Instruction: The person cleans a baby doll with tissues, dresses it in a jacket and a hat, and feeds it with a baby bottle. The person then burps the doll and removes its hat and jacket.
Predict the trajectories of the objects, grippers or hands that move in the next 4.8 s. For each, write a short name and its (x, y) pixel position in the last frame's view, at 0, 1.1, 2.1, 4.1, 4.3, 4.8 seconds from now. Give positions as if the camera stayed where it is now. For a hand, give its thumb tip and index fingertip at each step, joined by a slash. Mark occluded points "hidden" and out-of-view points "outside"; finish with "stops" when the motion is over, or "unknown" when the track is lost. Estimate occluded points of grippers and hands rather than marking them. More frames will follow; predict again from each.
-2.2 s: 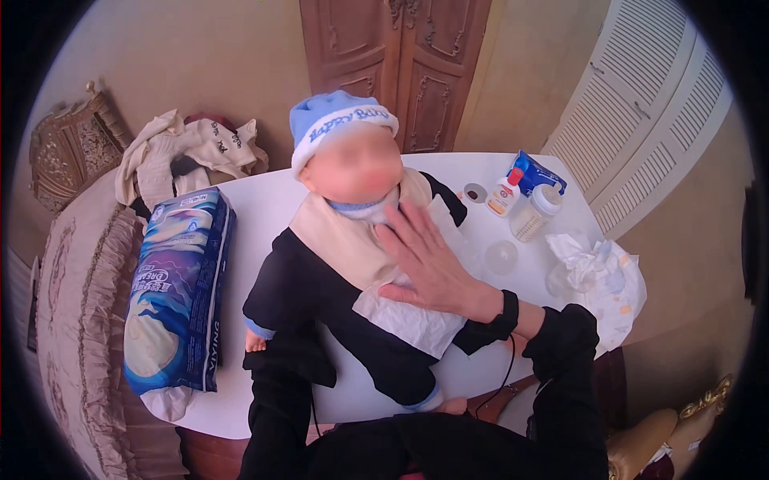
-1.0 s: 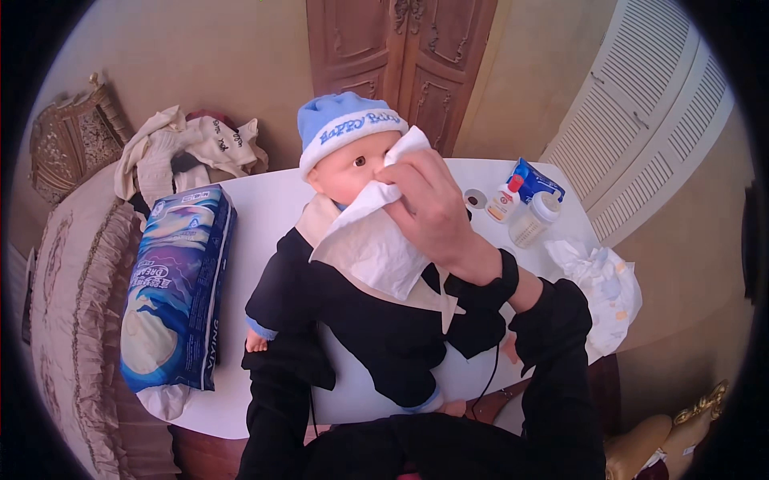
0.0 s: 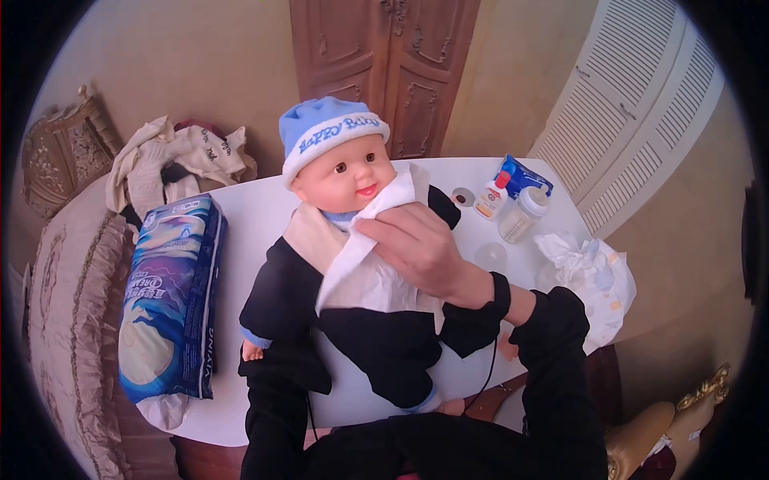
white tissue: (376, 252) (547, 157) (540, 182) stops
right hand: (373, 244)/(364, 226) (570, 139)/(575, 150) (444, 320)/(445, 262) unknown

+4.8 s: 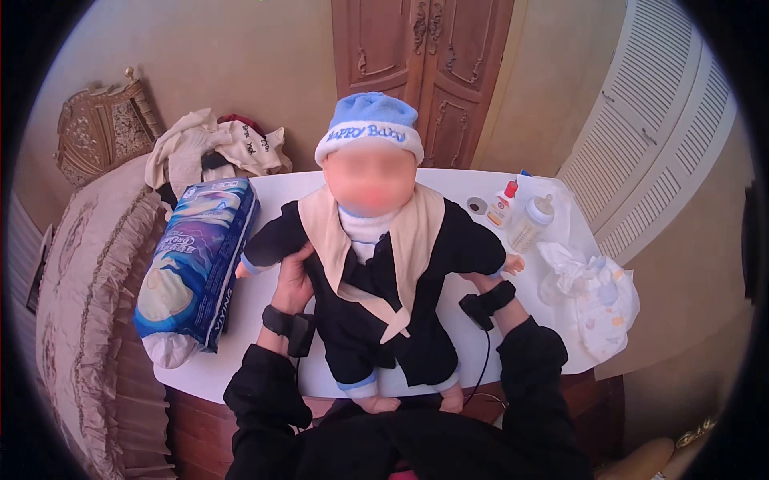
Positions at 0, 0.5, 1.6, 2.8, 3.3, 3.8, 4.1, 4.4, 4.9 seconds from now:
left hand: (311, 240)/(318, 226) (316, 229)/(324, 215) (329, 238)/(340, 226) (316, 245)/(327, 232) (319, 250)/(330, 235) (320, 250)/(330, 234) (322, 248)/(329, 230) (318, 250)/(326, 231) (325, 249)/(335, 236)

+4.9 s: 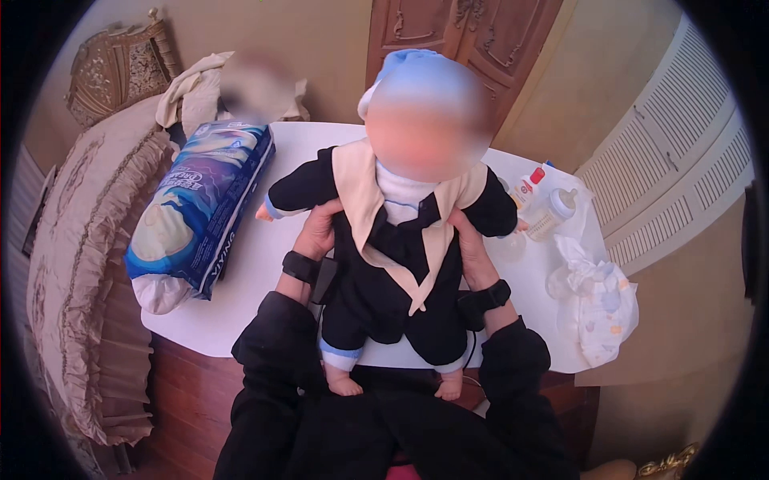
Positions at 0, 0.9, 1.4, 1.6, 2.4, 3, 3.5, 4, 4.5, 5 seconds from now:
baby doll in black jacket and blue hat: (395, 233) (407, 230) (409, 234) (410, 233) (410, 232) (412, 231) (411, 228) (411, 227) (415, 230) (440, 221)
left hand: (344, 201)/(357, 189) (264, 176)/(264, 163) (265, 190)/(273, 181) (282, 180)/(287, 168) (355, 361)/(333, 298) (342, 362)/(325, 303) (336, 325)/(326, 281) (369, 198)/(382, 197) (393, 220)/(392, 204) (409, 222)/(392, 149)
right hand: (446, 208)/(437, 195) (455, 207)/(448, 191) (453, 209)/(448, 192) (453, 208)/(447, 193) (461, 205)/(447, 195) (463, 203)/(447, 197) (465, 203)/(452, 194) (464, 204)/(455, 192) (473, 197)/(459, 179) (543, 180)/(503, 136)

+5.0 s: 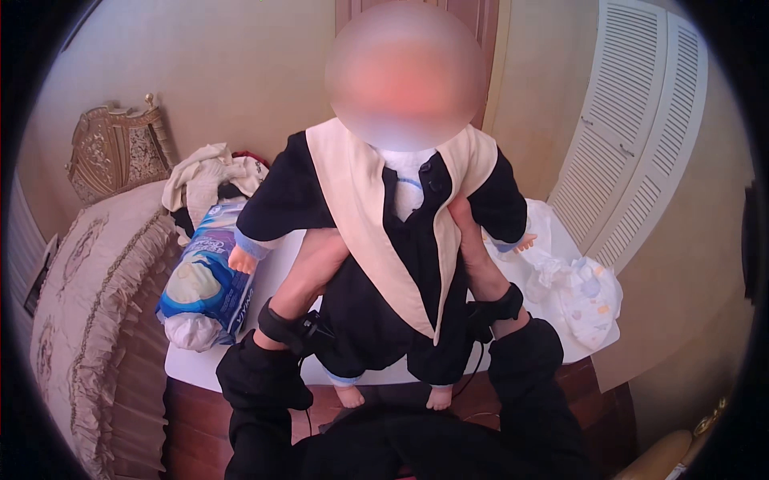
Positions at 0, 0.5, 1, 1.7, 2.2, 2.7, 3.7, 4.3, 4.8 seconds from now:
baby doll in black jacket and blue hat: (394, 230) (388, 170) (387, 89) (382, 133) (378, 137) (383, 167) (385, 63) (381, 163) (366, 77)
left hand: (373, 227)/(360, 196) (353, 172)/(335, 141) (337, 82)/(336, 79) (334, 112)/(325, 93) (345, 120)/(332, 100) (339, 155)/(325, 128) (310, 85)/(307, 60) (314, 142)/(314, 115) (310, 126)/(309, 101)
right hand: (446, 189)/(425, 174) (451, 112)/(425, 97) (458, 22)/(430, 23) (438, 73)/(425, 55) (428, 78)/(423, 72) (417, 134)/(430, 88) (437, 24)/outside (381, 89)/(383, 39) (403, 54)/(398, 29)

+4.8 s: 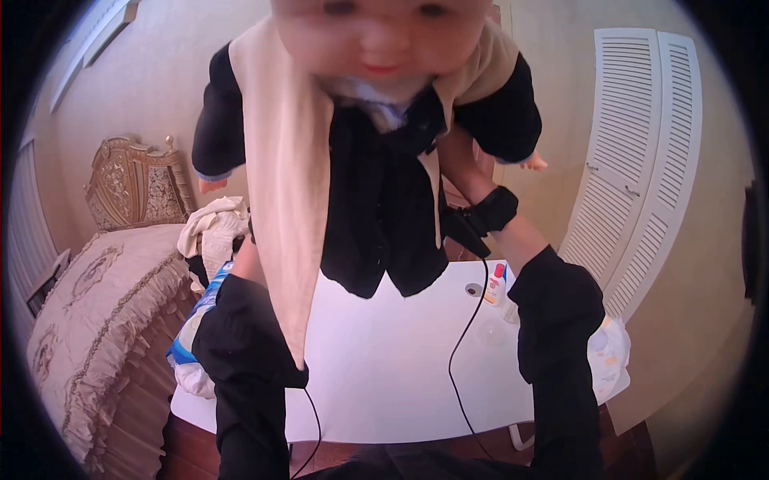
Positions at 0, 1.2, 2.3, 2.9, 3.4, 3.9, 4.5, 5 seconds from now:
baby doll in black jacket and blue hat: (373, 154) (349, 236) (382, 233) (376, 114) (377, 212) (379, 191) (380, 147) (376, 153)
left hand: (321, 199)/(320, 174) (317, 299)/(313, 274) (351, 213)/(348, 187) (306, 151)/(308, 135) (344, 194)/(345, 175) (348, 175)/(349, 160) (314, 164)/(318, 150) (351, 125)/(354, 117)
right hand: (405, 133)/(400, 105) (377, 184)/(361, 157) (422, 200)/(426, 164) (443, 49)/(424, 56) (435, 148)/(417, 169) (430, 162)/(432, 137) (421, 114)/(440, 70) (426, 101)/(415, 90)

